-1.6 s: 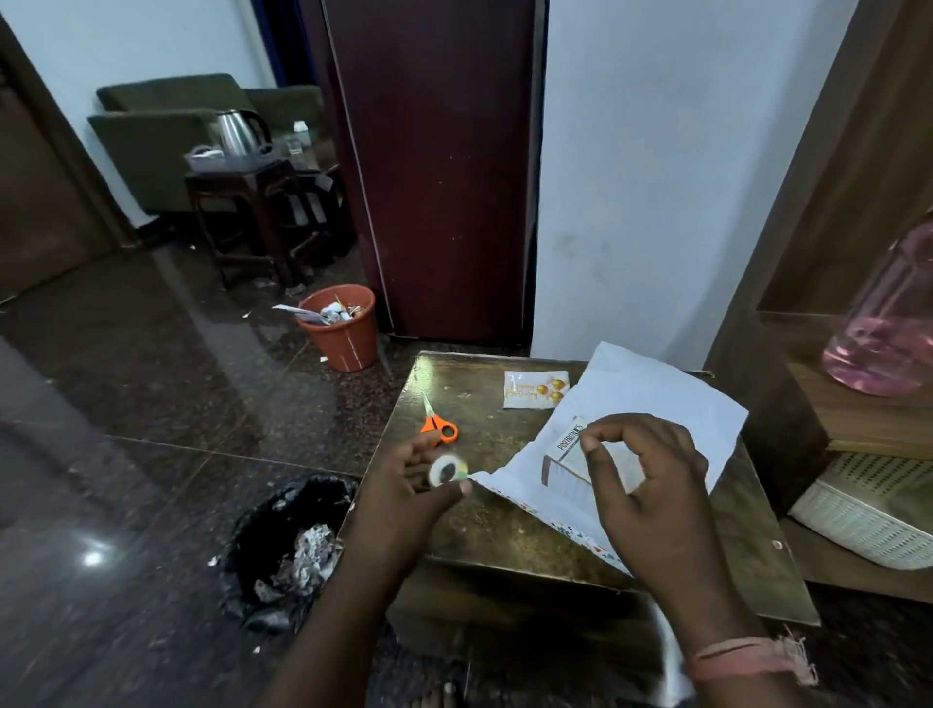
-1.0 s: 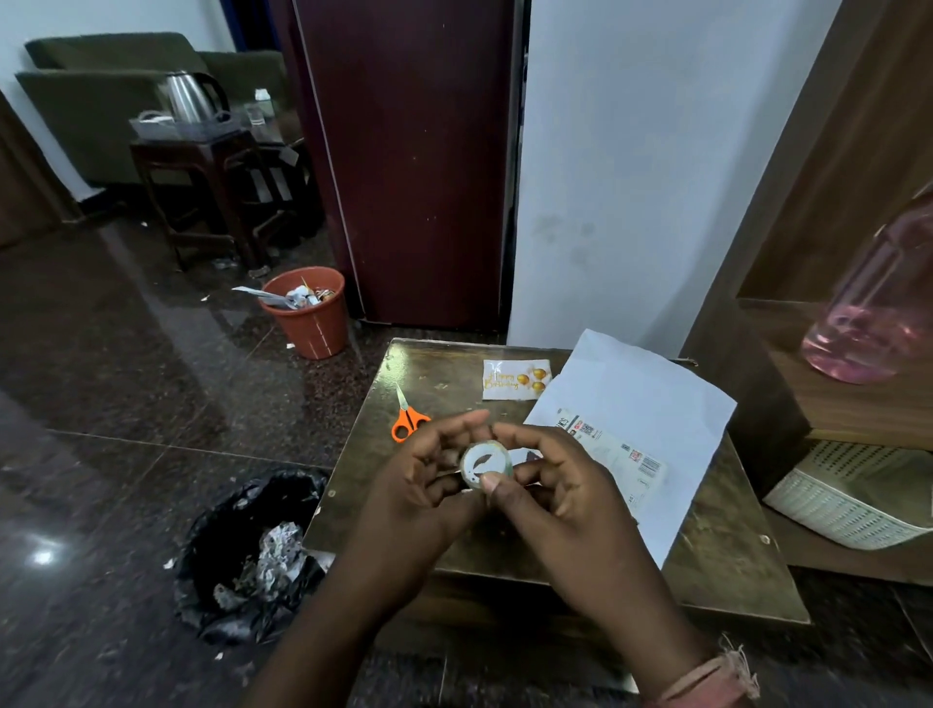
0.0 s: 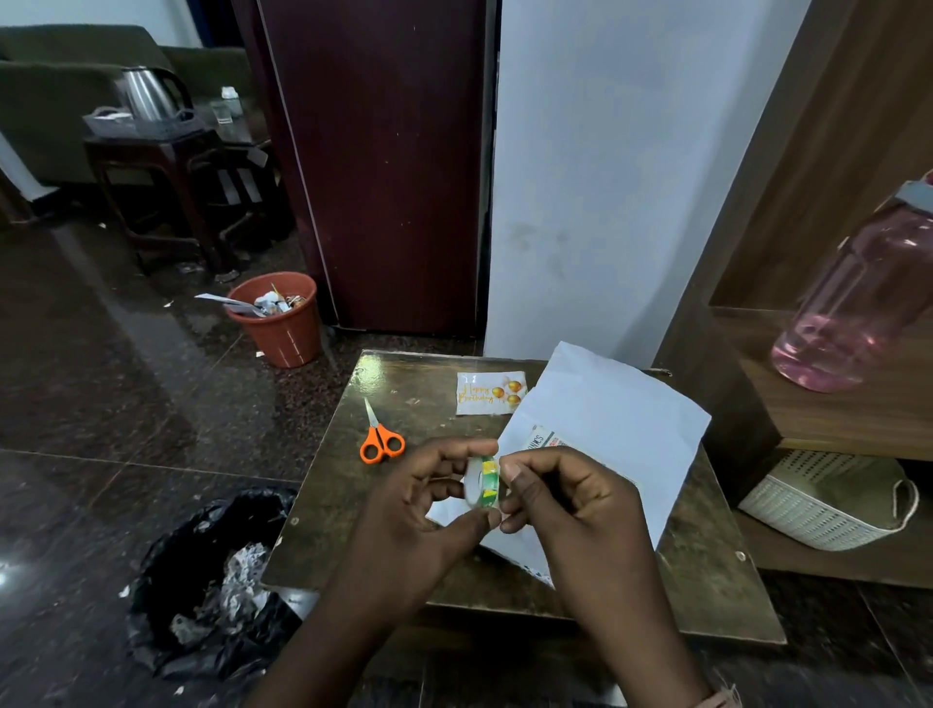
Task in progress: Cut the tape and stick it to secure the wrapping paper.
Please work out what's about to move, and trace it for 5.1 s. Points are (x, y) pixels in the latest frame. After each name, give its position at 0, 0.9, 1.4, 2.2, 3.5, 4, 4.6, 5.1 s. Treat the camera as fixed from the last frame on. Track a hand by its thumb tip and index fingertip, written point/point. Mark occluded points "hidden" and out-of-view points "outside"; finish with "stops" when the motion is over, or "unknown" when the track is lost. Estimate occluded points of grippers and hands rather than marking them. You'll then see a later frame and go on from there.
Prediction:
small clear tape roll: (484, 482) (450, 512) (424, 513) (381, 515) (342, 462) (358, 462) (362, 468) (307, 443)
orange-handled scissors: (378, 435) (378, 435) (378, 435) (378, 435) (409, 472) (415, 481) (423, 492) (376, 467)
strip of clear tape: hidden hidden hidden hidden (389, 418) (408, 428) (418, 432) (352, 394)
left hand: (499, 509)/(491, 444) (493, 516)/(501, 521) (488, 515)/(511, 469) (431, 493)/(476, 459) (356, 431)/(422, 421) (377, 420)/(443, 429) (387, 425)/(448, 432) (310, 402)/(381, 397)
right hand: (511, 468)/(502, 475) (531, 470)/(517, 484) (532, 464)/(517, 473) (492, 452)/(502, 427) (411, 510)/(399, 532) unknown

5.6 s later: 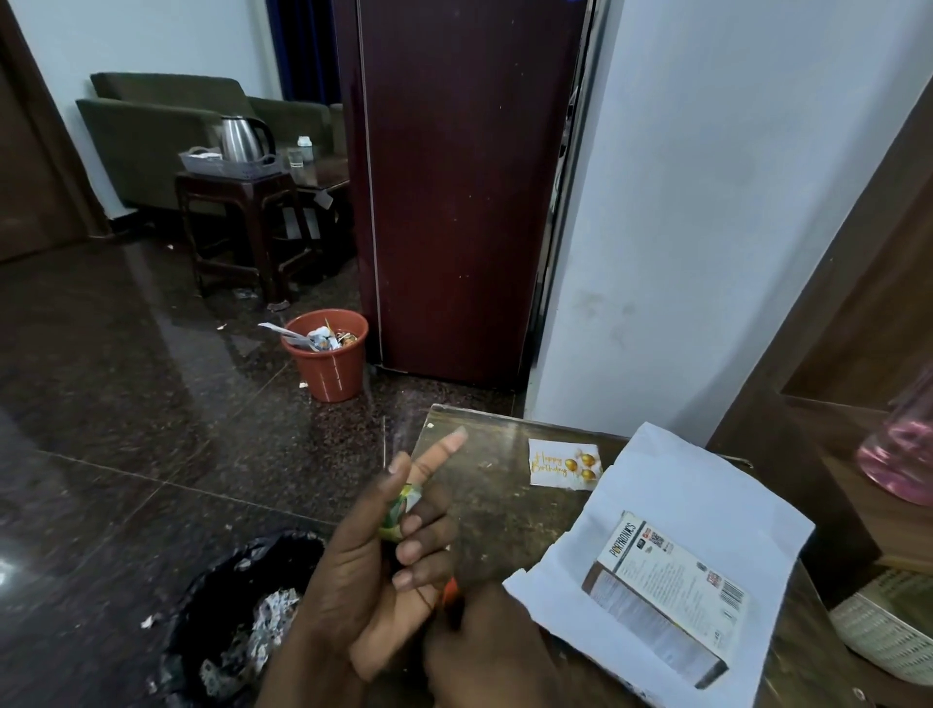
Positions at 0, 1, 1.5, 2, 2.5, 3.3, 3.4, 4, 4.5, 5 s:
small clear tape roll: (399, 511) (466, 546) (481, 580) (492, 594) (492, 604) (474, 559) (462, 548) (429, 557) stops
orange-handled scissors: (450, 590) (484, 591) stops
strip of clear tape: (453, 441) (503, 460) (523, 486) (535, 489) (535, 504) (500, 482) (484, 482) (503, 492) (521, 501) (546, 519)
left hand: (418, 465)/(469, 445) (503, 574)/(515, 463) (535, 641)/(534, 480) (541, 662)/(543, 482) (526, 672)/(543, 508) (519, 603)/(506, 481) (509, 584)/(491, 478) (463, 563)/(420, 493) (493, 547)/(513, 504) (516, 567)/(547, 528)
right hand: (426, 585)/(427, 600) (479, 527)/(458, 522) (505, 567)/(498, 564) (519, 584)/(509, 571) (523, 598)/(511, 594) (506, 566)/(488, 550) (504, 569)/(491, 562) (490, 573)/(484, 573) (526, 529)/(530, 509) (562, 526)/(552, 516)

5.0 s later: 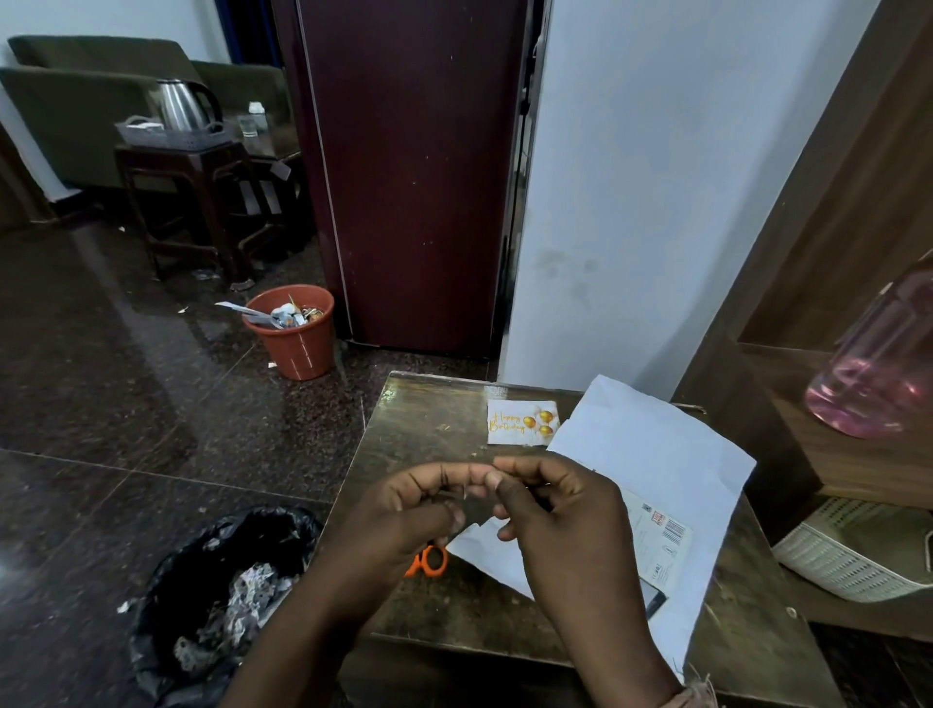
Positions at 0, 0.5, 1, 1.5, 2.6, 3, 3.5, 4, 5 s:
patterned wrapping paper with white back: (630, 485) (630, 485) (630, 485) (657, 507) (663, 506) (656, 508) (652, 502) (658, 498) (649, 502)
strip of clear tape: (488, 472) (586, 469) (620, 493) (628, 492) (644, 484) (644, 487) (642, 488) (627, 519) (616, 531)
left hand: (459, 520)/(492, 481) (484, 522)/(494, 445) (510, 613)/(540, 525) (545, 529)/(544, 521) (541, 486)/(535, 449) (542, 479)/(535, 455) (605, 540)/(602, 533) (635, 553)/(618, 524) (631, 557)/(625, 500)
right hand: (505, 478)/(493, 468) (593, 464)/(581, 474) (579, 590)/(614, 496) (619, 501)/(645, 494) (624, 565)/(660, 510) (621, 578)/(661, 506) (624, 570)/(657, 503) (634, 505)/(635, 529) (617, 519)/(630, 540)

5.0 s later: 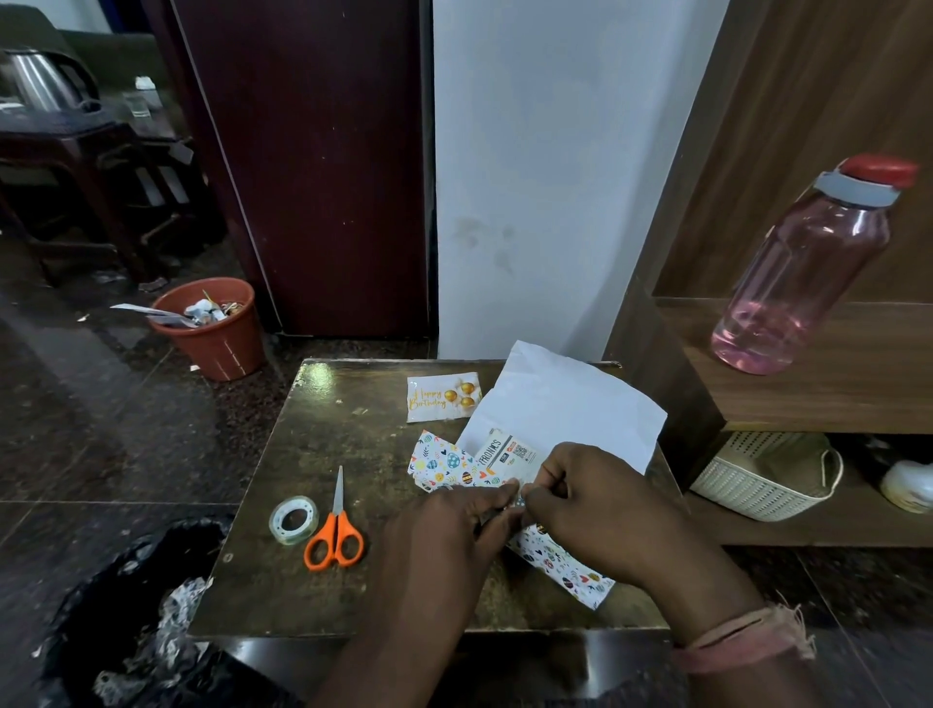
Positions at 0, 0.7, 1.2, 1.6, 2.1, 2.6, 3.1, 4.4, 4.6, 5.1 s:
small clear tape roll: (294, 520) (294, 520) (294, 520) (294, 520) (294, 520) (315, 495) (337, 469) (446, 452) (445, 452) (456, 453)
patterned wrapping paper with white back: (544, 460) (544, 461) (546, 461) (545, 461) (555, 426) stops
left hand: (535, 517)/(525, 461) (523, 507)/(520, 476) (523, 508)/(523, 475) (513, 509)/(522, 509) (437, 446)/(443, 460) (321, 527)/(316, 473) (358, 488)/(345, 416) (464, 491)/(452, 429) (453, 489)/(449, 432) (452, 478)/(455, 440)
right hand: (525, 481)/(538, 500) (527, 492)/(536, 495) (525, 489)/(553, 460) (541, 484)/(552, 470) (564, 453)/(562, 455) (568, 421)/(573, 424) (517, 424)/(523, 429) (475, 444)/(451, 436) (465, 458)/(451, 430) (477, 457)/(459, 437)

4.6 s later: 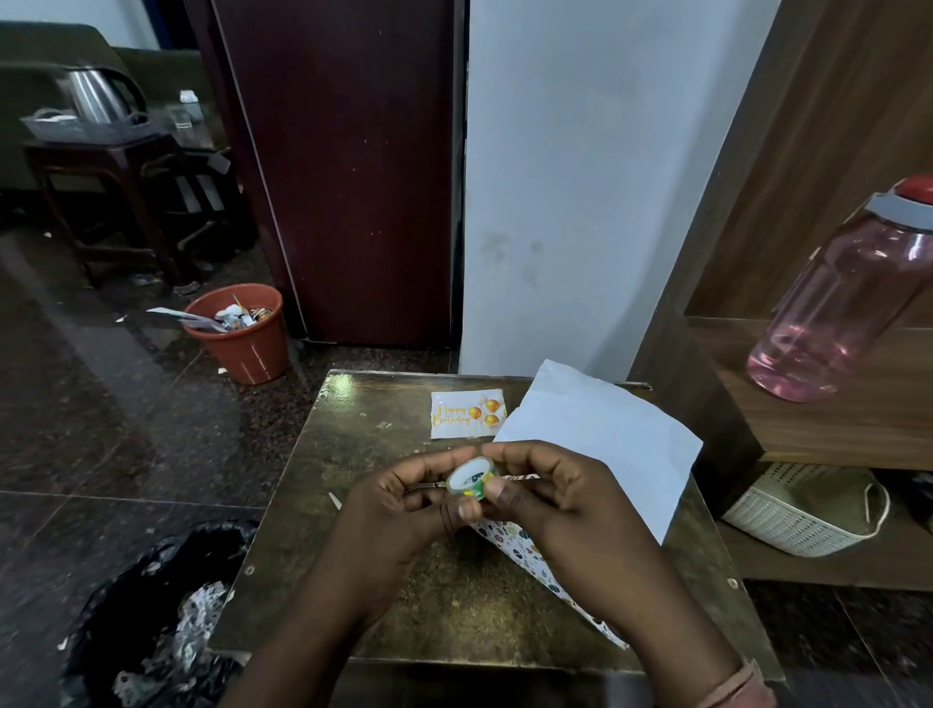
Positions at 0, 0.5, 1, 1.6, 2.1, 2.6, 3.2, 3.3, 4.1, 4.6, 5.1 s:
left hand: (479, 515)/(475, 454) (478, 504)/(481, 464) (478, 505)/(477, 458) (479, 507)/(483, 474) (479, 507)/(478, 473) (473, 490)/(475, 463) (459, 478)/(467, 456) (459, 477)/(467, 455) (463, 470)/(483, 473) (458, 462)/(482, 472) (459, 469)/(477, 481)
right hand: (492, 483)/(478, 454) (503, 482)/(486, 460) (487, 486)/(485, 459) (485, 485)/(468, 471) (497, 487)/(477, 464) (487, 483)/(479, 459) (477, 497)/(469, 460) (480, 498)/(472, 468) (478, 485)/(490, 477) (468, 485)/(481, 480) (473, 479)/(477, 493)

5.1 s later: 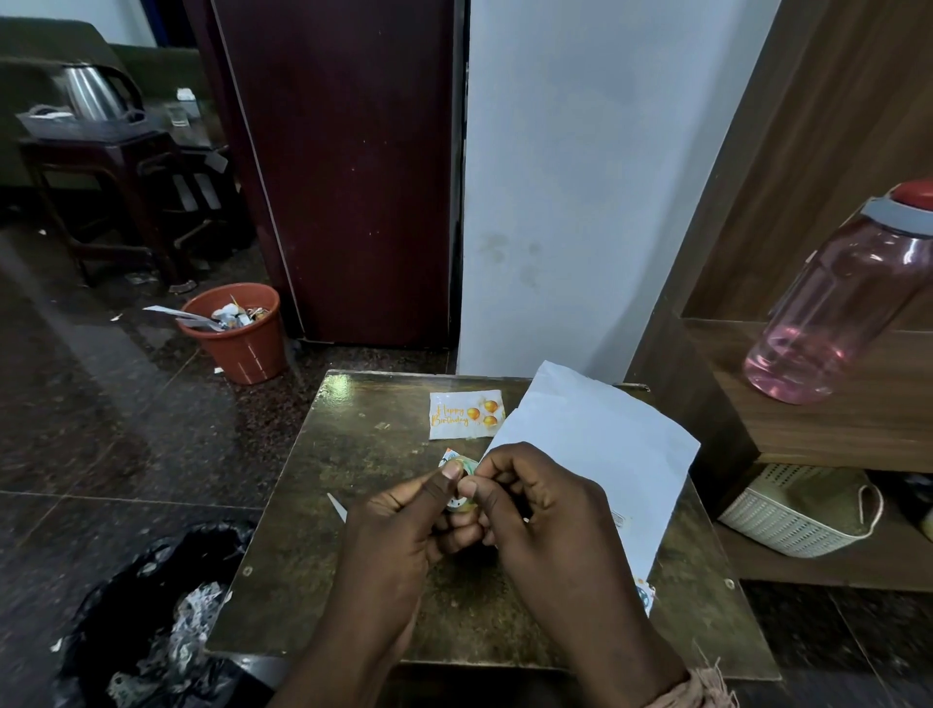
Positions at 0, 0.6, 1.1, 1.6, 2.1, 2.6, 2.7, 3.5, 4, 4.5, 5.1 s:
small clear tape roll: (462, 485) (450, 468) (452, 474) (453, 468) (452, 481) (457, 485) (458, 486) (456, 500) (461, 493) (459, 482) (452, 478)
left hand: (459, 469)/(477, 482) (446, 456)/(468, 470) (447, 462)/(466, 471) (450, 468)/(455, 441) (449, 478)/(456, 458) (450, 480)/(455, 462) (453, 482)/(458, 464) (463, 495)/(471, 466) (462, 477)/(467, 462) (456, 467)/(464, 453) (444, 462)/(452, 454)
right hand: (474, 480)/(477, 494) (472, 485)/(459, 450) (471, 485)/(466, 471) (465, 488)/(469, 471) (465, 497)/(466, 485) (470, 501)/(470, 494) (471, 500)/(474, 500) (471, 503)/(470, 489) (482, 476)/(480, 480) (484, 473)/(479, 479) (481, 482)/(473, 478)

